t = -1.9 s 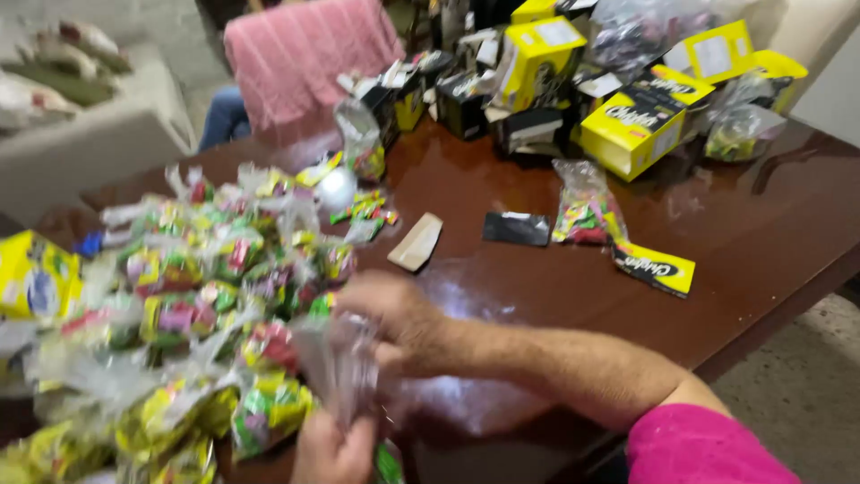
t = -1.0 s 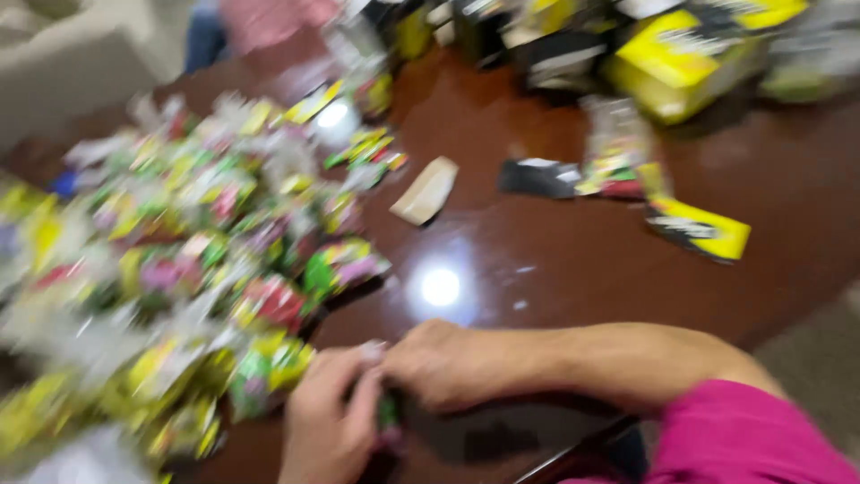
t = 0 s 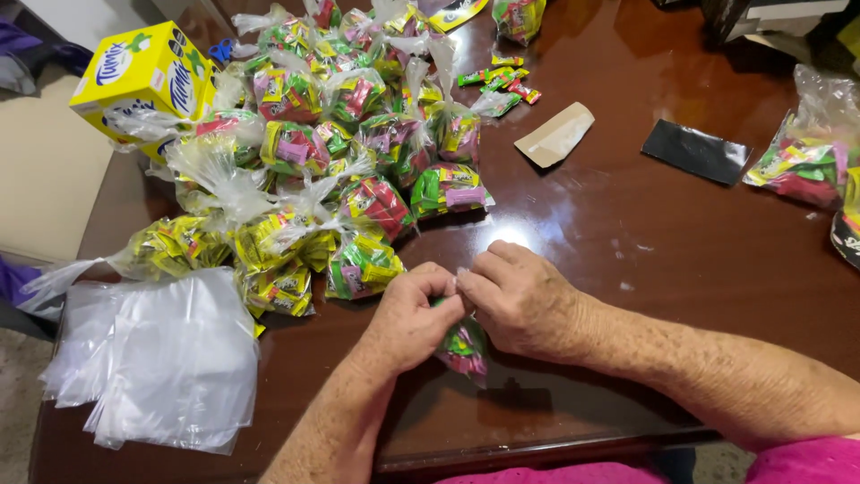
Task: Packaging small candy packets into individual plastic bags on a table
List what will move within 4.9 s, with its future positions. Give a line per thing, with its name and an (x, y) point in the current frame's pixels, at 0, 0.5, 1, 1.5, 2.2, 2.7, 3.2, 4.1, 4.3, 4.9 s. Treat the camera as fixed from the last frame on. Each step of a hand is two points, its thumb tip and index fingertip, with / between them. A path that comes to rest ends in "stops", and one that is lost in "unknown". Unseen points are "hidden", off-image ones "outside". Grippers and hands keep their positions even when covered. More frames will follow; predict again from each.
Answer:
clear bag of mixed candy: (464, 347) (465, 328) (474, 328) (462, 189) hidden hidden hidden hidden hidden hidden
clear bag of mixed candy: (806, 155) (806, 155) (806, 155) (806, 155) (798, 148) (694, 84) (434, 167) (445, 362) (451, 337) (460, 348)
left hand: (459, 298)/(454, 310) (461, 285)/(467, 292) (472, 286)/(482, 276) (450, 284)/(435, 246) unknown
right hand: (472, 293)/(462, 284) (468, 278)/(479, 273) (484, 286)/(494, 294) (411, 92)/(450, 120) outside (726, 63)/(742, 59) (486, 175)/(484, 168) (497, 291)/(493, 296) (478, 243)/(493, 258) (478, 292)/(462, 268)

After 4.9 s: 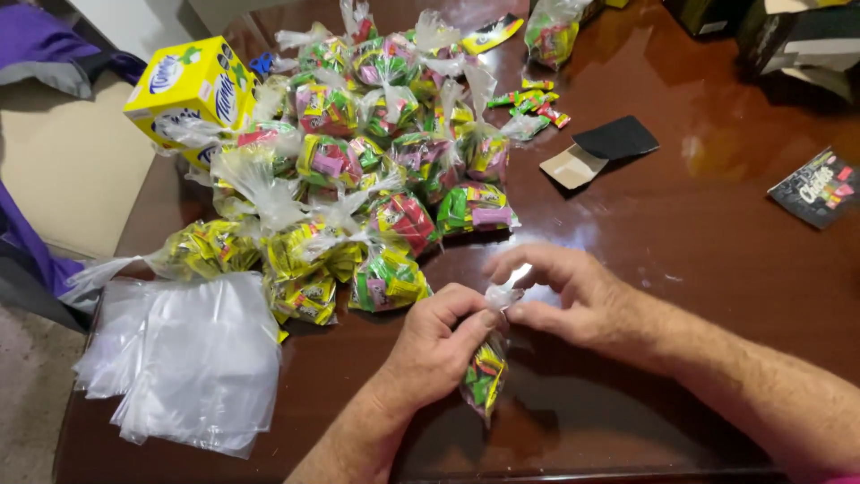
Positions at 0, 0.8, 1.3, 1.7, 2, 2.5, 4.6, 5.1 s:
clear bag of mixed candy: (484, 366) (496, 352) (493, 365) (504, 351) (494, 343) (486, 357) hidden hidden
left hand: (494, 315)/(500, 320) (484, 307)/(482, 317) (484, 314)/(480, 321) (495, 309)/(504, 314) (491, 301)/(495, 300) (505, 323)/(500, 308) unknown
right hand: (509, 313)/(494, 288) (502, 311)/(519, 309) (507, 316)/(515, 319) (500, 297)/(515, 301) (497, 302)/(509, 311) (533, 297)/(550, 310) outside (698, 290)/(672, 289)

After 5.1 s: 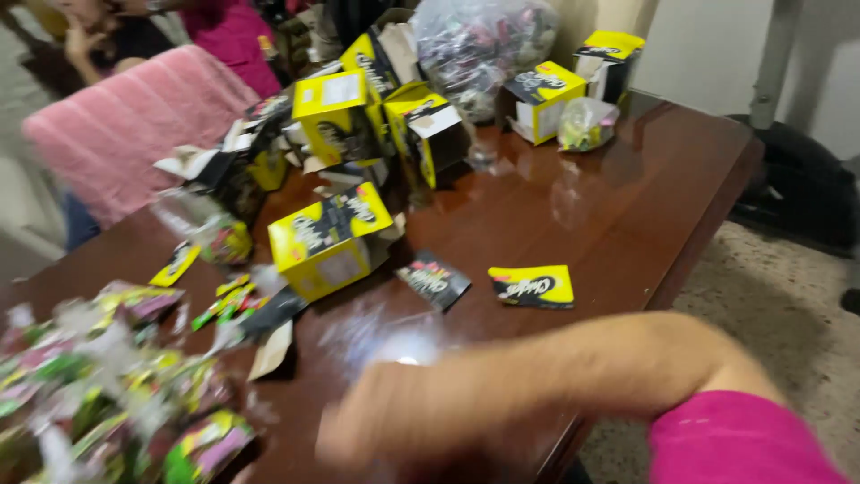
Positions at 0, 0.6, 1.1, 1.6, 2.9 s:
clear bag of mixed candy: (466, 280) outside outside outside outside
right hand: (367, 430)/(361, 435) outside outside outside outside

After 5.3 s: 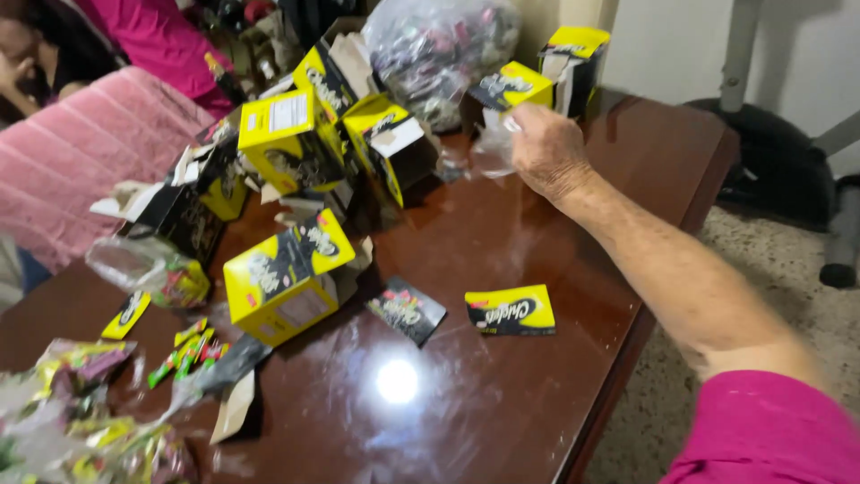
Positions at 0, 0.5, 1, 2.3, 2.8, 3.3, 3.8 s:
clear bag of mixed candy: (508, 145) outside outside outside outside outside outside
right hand: (513, 130)/(511, 127) outside outside outside outside outside outside

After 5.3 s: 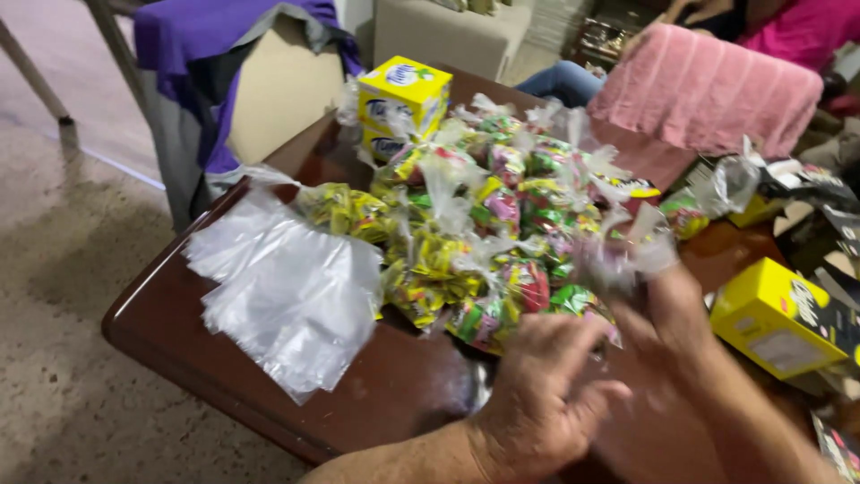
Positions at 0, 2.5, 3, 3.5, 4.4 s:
yellow and black Chiclets box: (779, 320) outside outside hidden hidden
right hand: (586, 301)/(608, 248) outside outside outside (766, 382)/(811, 328)

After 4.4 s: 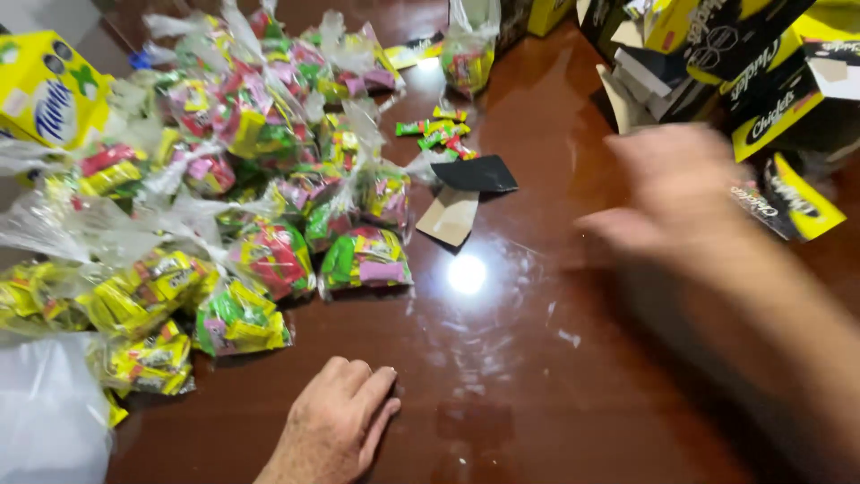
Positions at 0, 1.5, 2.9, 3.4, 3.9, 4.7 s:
clear bag of mixed candy: (469, 51) (469, 51) (469, 51) (476, 19) (464, 50) (337, 425)
right hand: (594, 223)/(617, 140) (380, 89)/(367, 78) (420, 71)/(426, 57) (458, 41)/outside outside/(506, 18) outside

